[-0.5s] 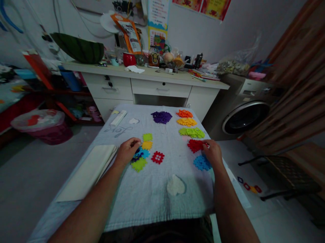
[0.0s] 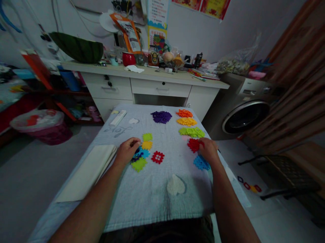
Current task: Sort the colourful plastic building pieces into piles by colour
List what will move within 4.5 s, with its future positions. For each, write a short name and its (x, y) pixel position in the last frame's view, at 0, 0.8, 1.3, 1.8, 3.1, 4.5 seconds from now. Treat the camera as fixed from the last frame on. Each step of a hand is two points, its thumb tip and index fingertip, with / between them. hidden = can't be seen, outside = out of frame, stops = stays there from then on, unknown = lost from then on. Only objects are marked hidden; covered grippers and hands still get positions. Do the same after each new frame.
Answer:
red window building piece: (158, 157) (159, 156) (185, 143) (190, 144) hidden hidden
blue plastic building piece: (139, 152) (139, 152) (139, 152) (139, 152) (150, 149) (213, 159)
purple frame building piece: (136, 157) (136, 157) (136, 157) (136, 157) (148, 153) (152, 154)
left hand: (140, 143)/(140, 143) (140, 143)/(140, 143) (140, 144)/(140, 144) (140, 146)/(141, 144) (144, 150)/(145, 147) (150, 158)/(149, 150)
right hand: (202, 145)/(198, 142) (159, 160)/(158, 156) (188, 141)/(186, 139) (191, 143)/(189, 140) (160, 158)/(155, 147) (213, 160)/(210, 157)

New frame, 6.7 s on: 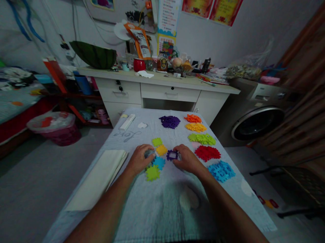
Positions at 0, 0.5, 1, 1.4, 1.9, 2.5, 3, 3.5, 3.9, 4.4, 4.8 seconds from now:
purple frame building piece: (173, 155) (173, 121) (171, 121) hidden hidden hidden hidden hidden hidden hidden hidden
lime green square building piece: (157, 142) (157, 142) (157, 142) (157, 142) (170, 135) (174, 142) (209, 133) (208, 137) hidden hidden hidden
right hand: (175, 159)/(173, 152) (175, 123)/(174, 122) (174, 123)/(172, 121) (161, 144)/(156, 136) (172, 137)/(169, 135) (174, 145)/(173, 139) (209, 136)/(208, 133) (210, 139)/(210, 136) (196, 138)/(194, 134) (174, 151)/(171, 147) (171, 155)/(168, 149)

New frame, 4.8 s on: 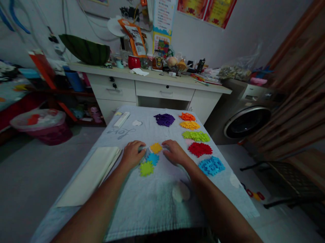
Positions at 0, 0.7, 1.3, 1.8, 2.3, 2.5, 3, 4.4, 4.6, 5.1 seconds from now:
yellow square building piece: (156, 148) (164, 145) (166, 148) (176, 131) (187, 122) (186, 124) hidden hidden hidden hidden
blue square building piece: (153, 159) (153, 159) (153, 159) (153, 159) (153, 159) (153, 159) (153, 159) (211, 166) hidden hidden
right hand: (165, 151)/(162, 145) (167, 142)/(164, 145) (166, 152)/(167, 140) (175, 135)/(176, 128) (188, 124)/(188, 120) (190, 124)/(188, 122) (163, 150)/(159, 144) (212, 169)/(205, 159) (193, 167)/(188, 156) (148, 176)/(145, 169)

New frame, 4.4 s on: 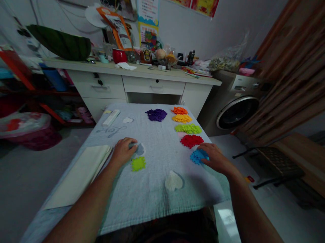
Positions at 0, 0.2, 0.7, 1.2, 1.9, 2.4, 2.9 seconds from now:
lime green square building piece: (139, 163) (139, 163) (137, 165) (150, 156) (180, 129) (186, 127) hidden
right hand: (203, 158)/(196, 149) (183, 158)/(179, 148) (140, 171)/(137, 164) (152, 158)/(152, 146) (182, 134)/(178, 126) (191, 128)/(186, 122) (156, 151)/(156, 143)

